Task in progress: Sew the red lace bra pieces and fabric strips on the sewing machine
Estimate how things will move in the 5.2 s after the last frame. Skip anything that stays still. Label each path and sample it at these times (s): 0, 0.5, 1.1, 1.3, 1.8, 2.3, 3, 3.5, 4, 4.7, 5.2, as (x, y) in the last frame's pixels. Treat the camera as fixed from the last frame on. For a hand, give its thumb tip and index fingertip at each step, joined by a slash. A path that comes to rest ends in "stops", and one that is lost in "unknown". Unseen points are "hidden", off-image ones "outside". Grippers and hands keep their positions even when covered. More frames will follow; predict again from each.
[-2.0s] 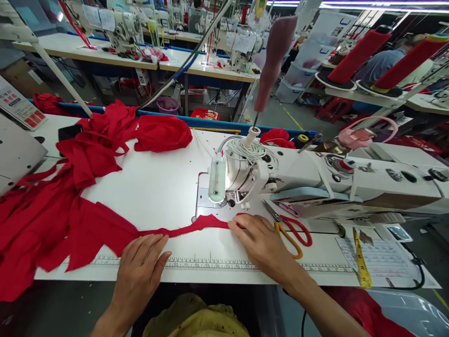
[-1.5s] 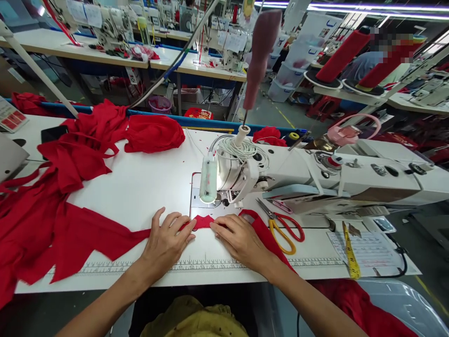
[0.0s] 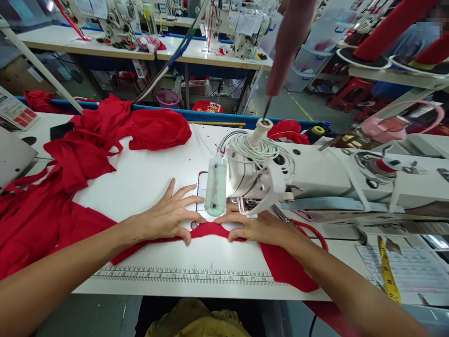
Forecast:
long red fabric band with wide ends: (209, 229) (207, 230) (191, 232) (195, 232) (233, 227) (212, 255) (228, 262) (228, 261) (222, 263) (218, 256) (200, 244)
scissors with red and yellow handles: (298, 229) (298, 229) (298, 229) (298, 229) (298, 229) (298, 229) (293, 232) (302, 262) (246, 277) (287, 236) (289, 220)
left hand: (193, 244)/(203, 224) (192, 244)/(203, 224) (145, 249)/(154, 238) (142, 245)/(151, 235) (154, 232)/(166, 224) (176, 259)/(182, 260) (207, 249)/(204, 232) (208, 248)/(199, 227) (212, 251)/(201, 225) (203, 245)/(192, 227) (180, 236)/(170, 226)
right hand: (227, 233)/(216, 223) (226, 234)/(215, 223) (206, 229)/(196, 231) (215, 226)/(202, 229) (247, 224)/(230, 221) (228, 265)/(214, 257) (301, 243)/(296, 228) (296, 262)/(304, 246) (239, 280)/(254, 272) (287, 241)/(294, 233) (278, 250)/(273, 234)

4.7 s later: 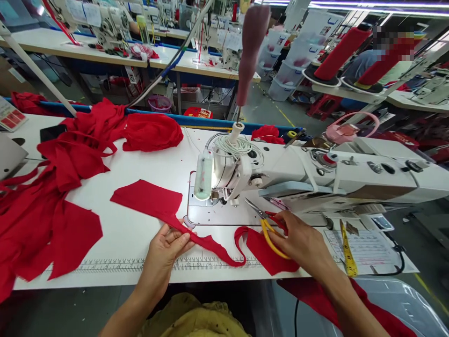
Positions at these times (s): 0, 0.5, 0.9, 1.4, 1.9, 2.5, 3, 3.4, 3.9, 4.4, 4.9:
long red fabric band with wide ends: (208, 242) (191, 233) (176, 224) (135, 174) (160, 160) (170, 168) stops
scissors with red and yellow handles: (269, 225) (270, 212) stops
red lace bra cup piece: hidden hidden hidden hidden hidden hidden hidden hidden (150, 134) (73, 124) (119, 306)
plain red bra cup lining piece: hidden hidden hidden hidden hidden (149, 134) (140, 131) (150, 180) stops
left hand: (195, 231)/(185, 219) (175, 224)/(165, 218) (152, 219)/(145, 214) (105, 179)/(93, 180) (151, 144)/(151, 145) (154, 123)/(149, 117) (143, 112)/(139, 107) (146, 173)/(142, 177) (174, 127)/(169, 123) (77, 118)/(90, 122) (126, 258)/(133, 252)
right hand: (268, 228)/(274, 222) (259, 235)/(256, 222) (242, 234)/(229, 227) (160, 175)/(149, 163) (182, 210)/(171, 207) (184, 208)/(175, 210) stops

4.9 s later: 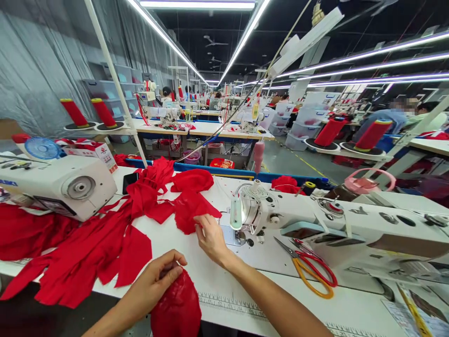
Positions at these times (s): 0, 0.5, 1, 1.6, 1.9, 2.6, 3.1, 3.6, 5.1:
red lace bra cup piece: (177, 305) (184, 299) (223, 308) (220, 323) (232, 297) (231, 299) (229, 303) (232, 299) (232, 287)
plain red bra cup lining piece: (188, 214) (188, 214) (190, 211) (190, 264) (200, 287) (215, 289) (216, 292) (221, 292) (221, 276)
left hand: (186, 264)/(184, 267) (194, 254)/(195, 251) (196, 228)/(198, 229) (210, 236)/(207, 239) (223, 253)/(222, 267) (223, 268)/(219, 266) (222, 267)/(220, 277) (229, 267)/(229, 267) (234, 262)/(231, 269)
right hand: (198, 224)/(192, 221) (193, 263)/(190, 268) (221, 270)/(221, 279) (213, 282)/(204, 287) (224, 258)/(218, 260) (226, 264)/(222, 269) (232, 263)/(229, 267) (235, 269)/(231, 268) (235, 264)/(234, 265)

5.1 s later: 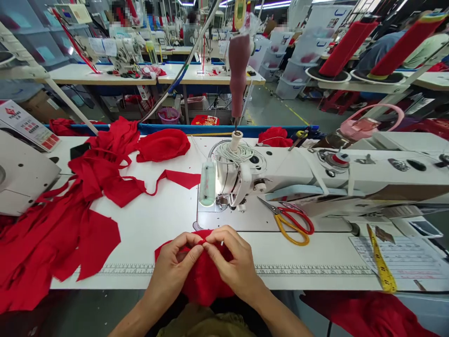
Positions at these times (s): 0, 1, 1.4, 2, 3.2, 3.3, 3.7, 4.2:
red lace bra cup piece: (203, 270) (198, 263) (196, 266) (189, 262) (188, 278) (184, 280) (179, 269) (178, 215)
plain red bra cup lining piece: (193, 257) (193, 251) (189, 254) (183, 253) (182, 271) (179, 273) (175, 263) (172, 216)
left hand: (206, 243)/(204, 247) (202, 243)/(200, 245) (202, 243)/(200, 247) (196, 239)/(195, 245) (171, 250)/(171, 257) (163, 250)/(163, 257) (153, 238)/(154, 240) (174, 175)/(174, 177)
right hand: (209, 242)/(207, 244) (210, 260)/(198, 253) (210, 247)/(197, 244) (205, 244)/(189, 240) (195, 253)/(196, 256) (187, 258)/(193, 259) (191, 240)/(193, 244) (207, 225)/(203, 217)

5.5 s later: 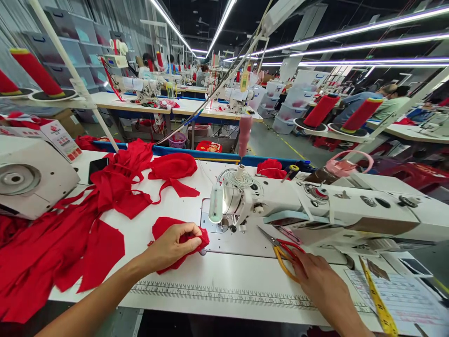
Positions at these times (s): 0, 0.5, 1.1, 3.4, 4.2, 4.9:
scissors with red and yellow handles: (282, 252) (248, 278) (240, 276) (287, 259) stops
red lace bra cup piece: (175, 239) (179, 240) (180, 240) (158, 181) (164, 175) (164, 175)
plain red bra cup lining piece: (171, 236) (174, 238) (176, 238) (155, 181) (163, 175) (163, 175)
left hand: (202, 239)/(199, 246) (206, 251)/(204, 258) (205, 253)/(204, 261) (145, 189)/(147, 189) (191, 218)/(192, 217) (221, 249)/(214, 258)
right hand: (299, 263)/(290, 252) (240, 281)/(247, 275) (223, 282)/(246, 282) (275, 279)/(267, 270) (278, 227)/(283, 222) (225, 238)/(217, 238)

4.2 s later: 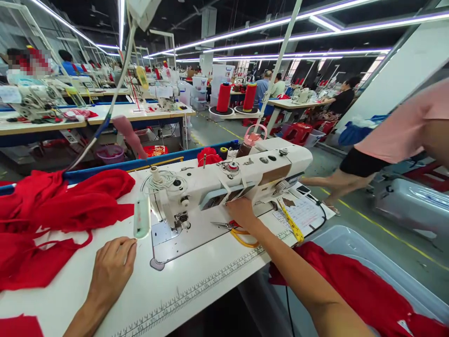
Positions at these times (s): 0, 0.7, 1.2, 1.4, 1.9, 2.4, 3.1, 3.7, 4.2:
small red ribbon loop: hidden (164, 268) (168, 259) (171, 260) (173, 254) (171, 251) (171, 250) (171, 251) (170, 247)
left hand: (135, 244)/(137, 242) (168, 261)/(167, 272) (173, 259)/(172, 266) (176, 259)/(175, 267) (171, 253)/(168, 262) (169, 257)/(171, 255) (168, 255)/(170, 251) (166, 257)/(170, 252) (166, 258)/(173, 252)
right hand: (224, 207)/(227, 201) (172, 246)/(166, 250) (165, 244)/(173, 253) (164, 251)/(170, 254) (168, 245)/(174, 251) (177, 243)/(173, 246) (173, 256)/(169, 242) (175, 251)/(172, 244) (179, 256)/(178, 261)

